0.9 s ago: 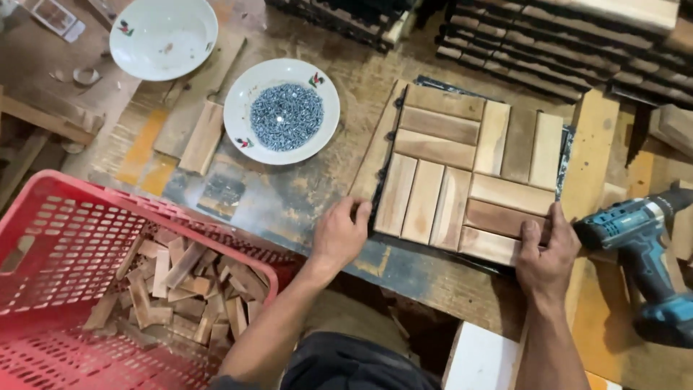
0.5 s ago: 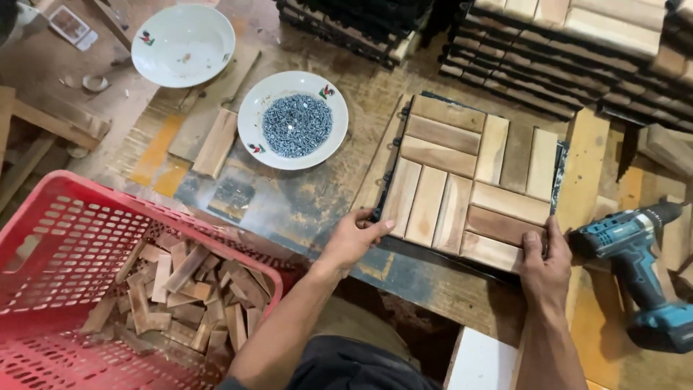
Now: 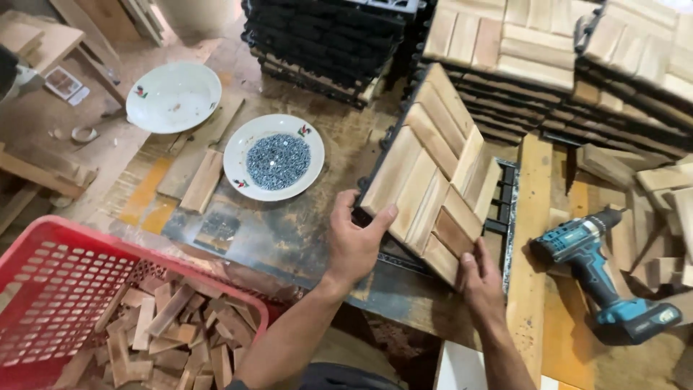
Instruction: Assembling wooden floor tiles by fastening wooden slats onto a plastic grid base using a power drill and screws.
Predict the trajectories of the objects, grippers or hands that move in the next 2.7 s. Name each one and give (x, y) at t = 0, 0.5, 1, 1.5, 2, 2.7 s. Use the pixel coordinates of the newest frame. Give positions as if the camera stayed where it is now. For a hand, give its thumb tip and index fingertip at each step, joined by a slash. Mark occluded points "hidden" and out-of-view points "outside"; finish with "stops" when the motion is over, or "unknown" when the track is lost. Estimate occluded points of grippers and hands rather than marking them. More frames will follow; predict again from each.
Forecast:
wooden slat tile with black plastic grid base: (431, 175) (525, 147) (433, 213) (418, 184) stops
blue and black cordless drill: (588, 263) (588, 263) (595, 261) (608, 248) (451, 214) (399, 185)
left hand: (392, 205)/(375, 201) (454, 157)/(457, 128) (381, 288)/(402, 284) (341, 221)/(335, 220) (358, 231)/(357, 214) (348, 235)/(352, 227)
right hand: (467, 255)/(481, 238) (488, 261)/(509, 235) (563, 276)/(585, 231) (576, 228)/(577, 188) (424, 225)/(427, 214) (391, 208)/(385, 195)

